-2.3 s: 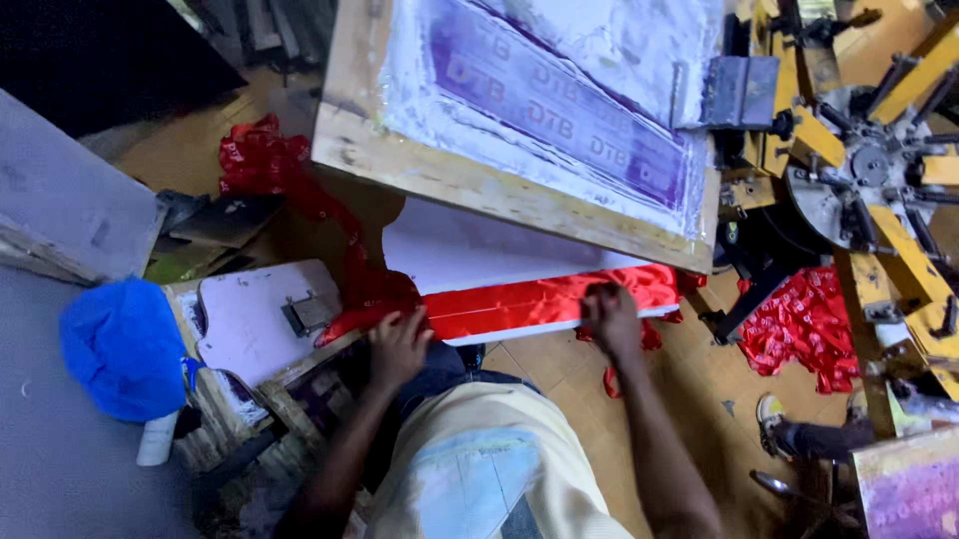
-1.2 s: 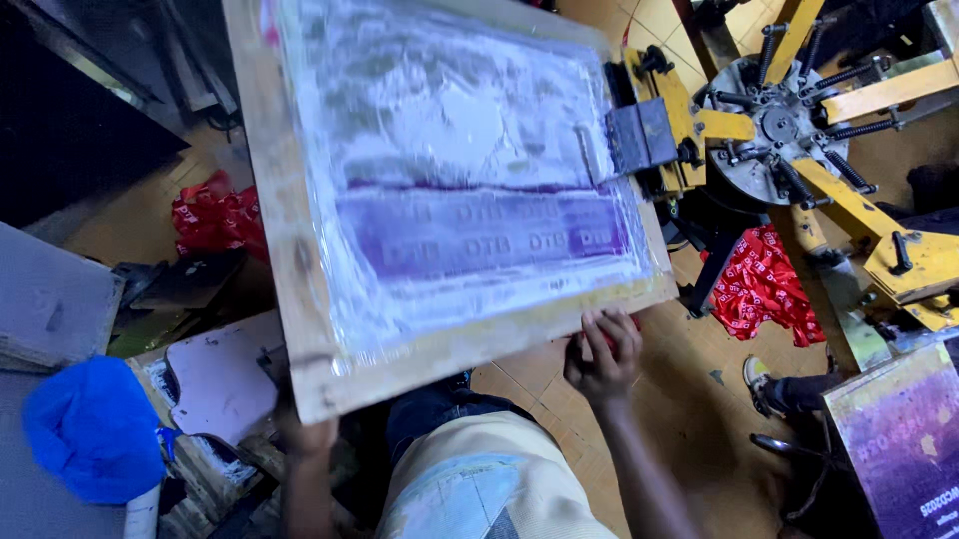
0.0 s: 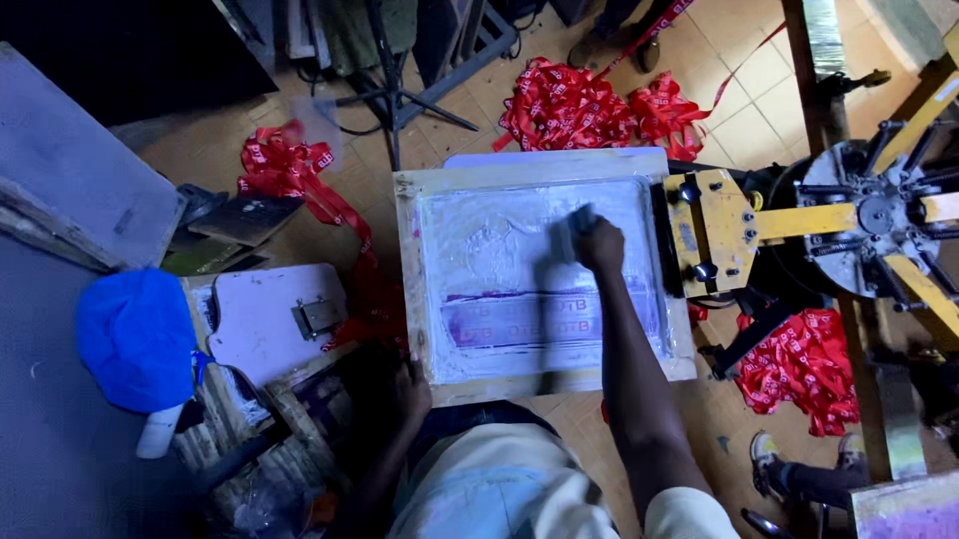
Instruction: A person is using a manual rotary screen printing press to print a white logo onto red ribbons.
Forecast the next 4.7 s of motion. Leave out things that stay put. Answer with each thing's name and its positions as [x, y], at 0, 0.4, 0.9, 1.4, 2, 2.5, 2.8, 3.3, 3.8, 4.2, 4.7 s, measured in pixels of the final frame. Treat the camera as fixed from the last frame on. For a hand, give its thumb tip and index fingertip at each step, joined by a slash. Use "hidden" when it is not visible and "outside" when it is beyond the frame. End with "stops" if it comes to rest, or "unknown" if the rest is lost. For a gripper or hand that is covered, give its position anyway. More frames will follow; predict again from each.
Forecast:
wooden-framed printing screen: [542, 279] [538, 271] [534, 270] [532, 272] [535, 259] [534, 271] [532, 273] [538, 263] stops
small grey squeegee: [572, 234] [609, 247] [587, 311] [645, 304] [427, 321] [643, 313] [589, 315] [423, 317] [554, 291] [621, 244] [751, 173]
left hand: [413, 353]/[418, 372] [417, 350]/[422, 366] [418, 346]/[423, 361] [418, 345]/[421, 355] [421, 348]/[419, 347] [415, 350]/[416, 350] [411, 340]/[415, 349] [416, 353]/[422, 366] [417, 355]/[415, 365] [414, 346]/[412, 352] [416, 359]/[411, 392]
right hand: [581, 238]/[591, 229] [619, 258]/[625, 247] [598, 332]/[607, 310] [645, 314]/[658, 312] [445, 347]/[455, 324] [655, 317]/[670, 314] [608, 327]/[625, 319] [446, 346]/[459, 326] [575, 300]/[589, 294] [638, 248]/[653, 238] [535, 387]/[546, 369]

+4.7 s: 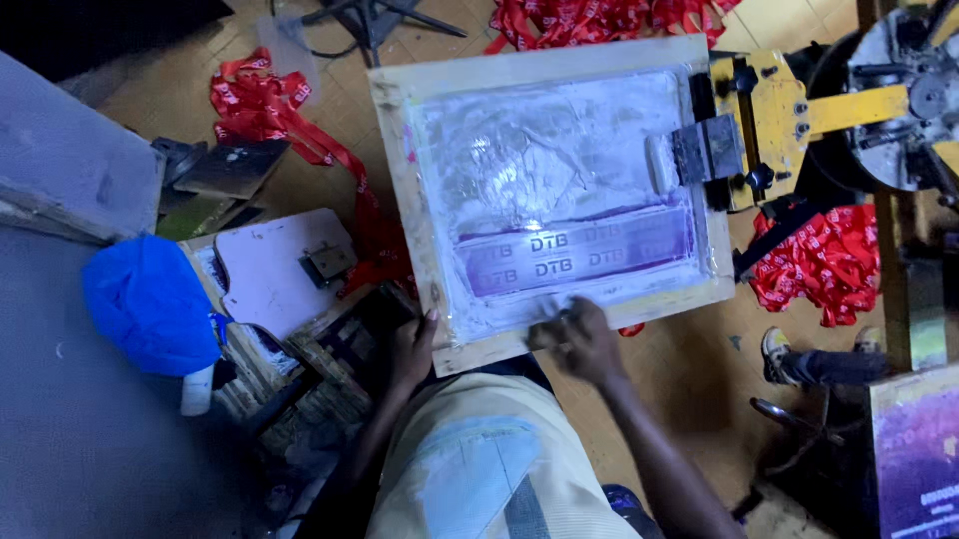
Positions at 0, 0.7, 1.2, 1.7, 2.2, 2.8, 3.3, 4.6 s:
wooden-framed printing screen: [551, 198] [656, 141] [637, 106] [719, 142] stops
red satin ribbon: hidden hidden hidden [583, 269] [597, 270] [592, 292] [512, 298] [510, 301]
left hand: [433, 313]/[433, 345] [441, 309]/[443, 312] [473, 301]/[483, 301] [473, 299]/[477, 300] [479, 301]/[476, 302] [389, 325]/[374, 318] [277, 349]/[283, 348] [265, 363]/[272, 341]
right hand: [558, 328]/[568, 308] [675, 317]/[666, 315] [709, 286]/[722, 276] [717, 255]/[709, 274] [745, 236]/[746, 240] [801, 262]/[796, 280] [714, 248]/[722, 252] [714, 253]/[725, 267]

